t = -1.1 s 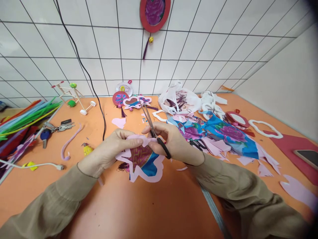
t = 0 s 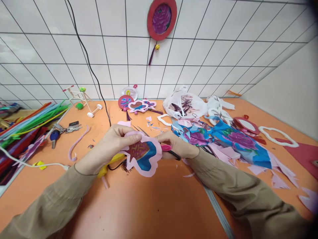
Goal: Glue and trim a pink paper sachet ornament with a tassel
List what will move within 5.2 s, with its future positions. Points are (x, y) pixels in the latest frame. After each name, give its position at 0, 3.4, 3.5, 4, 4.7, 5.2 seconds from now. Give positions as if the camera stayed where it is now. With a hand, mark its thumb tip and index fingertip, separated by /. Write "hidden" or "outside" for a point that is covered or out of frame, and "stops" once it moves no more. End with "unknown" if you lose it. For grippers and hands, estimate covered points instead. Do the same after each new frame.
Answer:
pink paper sachet ornament with blue and patterned fabric: (143, 154) (143, 157) (142, 158) (141, 162) stops
black-handled scissors: (160, 145) (155, 140) (155, 140) (157, 145) stops

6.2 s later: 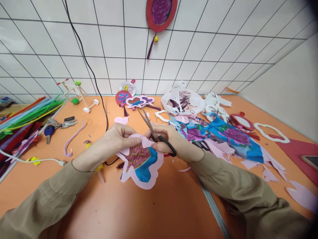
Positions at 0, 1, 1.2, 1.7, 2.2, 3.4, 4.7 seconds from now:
pink paper sachet ornament with blue and patterned fabric: (141, 161) (144, 154) (143, 153) (144, 154) (144, 149) (137, 142) (136, 143)
black-handled scissors: (153, 132) (157, 125) (159, 124) (160, 122) (161, 122) (154, 127) (156, 131)
left hand: (144, 140)/(137, 148) (148, 141)/(144, 146) (146, 138)/(141, 144) (146, 138)/(140, 146) (147, 138)/(141, 139) (141, 125)/(138, 132) (140, 123)/(135, 131)
right hand: (152, 148)/(146, 141) (150, 140)/(149, 129) (151, 139)/(149, 129) (151, 138)/(150, 127) (153, 136)/(152, 126) (157, 138)/(159, 139) (157, 140)/(162, 143)

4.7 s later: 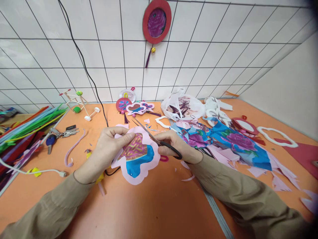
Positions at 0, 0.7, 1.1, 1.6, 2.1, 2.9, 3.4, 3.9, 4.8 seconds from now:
pink paper sachet ornament with blue and patterned fabric: (137, 153) (137, 154) (137, 153) (134, 153) (130, 155) (124, 160) (122, 162) (121, 163) (139, 155)
black-handled scissors: (156, 141) (156, 140) (156, 140) (156, 142) (156, 143) (157, 146) (158, 147) (158, 148) (161, 149)
left hand: (140, 133)/(135, 140) (139, 133)/(135, 139) (140, 134)/(134, 142) (139, 134)/(133, 142) (137, 136)/(131, 142) (135, 140)/(132, 144) (133, 143)/(128, 148) (133, 147)/(127, 151) (142, 136)/(137, 141)
right hand: (157, 151)/(163, 153) (156, 151)/(163, 154) (156, 151)/(165, 154) (155, 153)/(160, 156) (155, 156)/(150, 154) (156, 162)/(153, 156) (158, 164)/(156, 157) (159, 165)/(157, 158) unknown

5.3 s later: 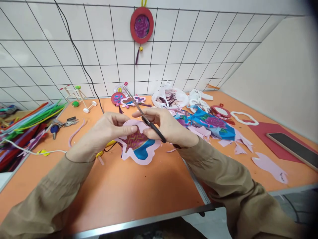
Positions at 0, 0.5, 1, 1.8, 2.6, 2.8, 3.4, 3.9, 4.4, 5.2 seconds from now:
pink paper sachet ornament with blue and patterned fabric: (138, 142) (138, 133) (137, 126) (134, 126) (136, 126) (138, 119) (136, 114) (139, 129) (138, 129) (143, 114)
black-handled scissors: (144, 117) (145, 110) (149, 106) (149, 104) (150, 108) (154, 106) (155, 101) (151, 106) (151, 105) (165, 95)
left hand: (140, 128)/(137, 131) (144, 118)/(141, 126) (140, 114)/(137, 119) (139, 114)/(134, 121) (139, 112)/(136, 119) (128, 98)/(129, 106) (134, 106)/(130, 116) (142, 117)/(137, 122) (140, 113)/(136, 120) (133, 103)/(133, 114)
right hand: (146, 134)/(133, 119) (144, 125)/(134, 114) (143, 118)/(140, 111) (148, 111)/(138, 112) (147, 120)/(139, 111) (151, 115)/(144, 107) (147, 109)/(145, 104) (144, 118)/(142, 110) (146, 118)/(143, 111) (154, 103)/(154, 97)

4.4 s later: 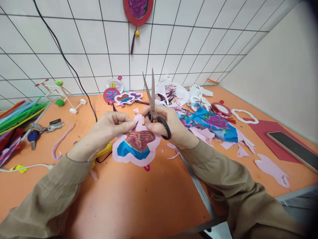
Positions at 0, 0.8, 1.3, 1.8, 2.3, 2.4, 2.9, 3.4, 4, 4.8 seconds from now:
pink paper sachet ornament with blue and patterned fabric: (137, 142) (143, 121) (140, 123) (136, 127) (132, 135) (132, 136) (121, 133) (120, 133) (121, 135) (120, 136)
black-handled scissors: (153, 110) (170, 97) (165, 99) (160, 103) (152, 109) (151, 110) (148, 122) (149, 127) (148, 129) (149, 130)
left hand: (138, 122)/(133, 129) (129, 108)/(129, 121) (126, 107)/(130, 119) (132, 116)/(136, 117) (138, 125)/(134, 122) (138, 126)/(133, 122) (128, 120)/(122, 117) (125, 119)/(121, 104) (127, 123)/(123, 105) (126, 125)/(123, 107)
right hand: (146, 127)/(143, 118) (156, 108)/(156, 99) (151, 112)/(151, 103) (147, 115)/(147, 106) (145, 123)/(143, 114) (143, 124)/(142, 116) (147, 135)/(144, 132) (149, 140)/(151, 140) (147, 144)/(145, 143) (146, 144)/(139, 140)

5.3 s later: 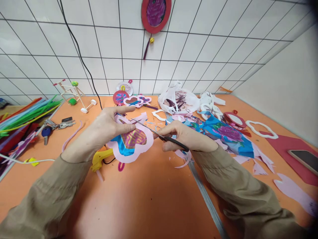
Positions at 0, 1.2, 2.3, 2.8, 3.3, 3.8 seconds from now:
pink paper sachet ornament with blue and patterned fabric: (131, 139) hidden (135, 143) (139, 139) (144, 137) (146, 140)
black-handled scissors: (160, 135) (158, 137) (159, 134) (160, 130) (160, 125) (160, 127)
right hand: (158, 150)/(150, 144) (161, 150)/(165, 151) (164, 154)/(162, 149) (162, 149)/(167, 145) (168, 142)/(164, 144) (168, 141)/(164, 146)

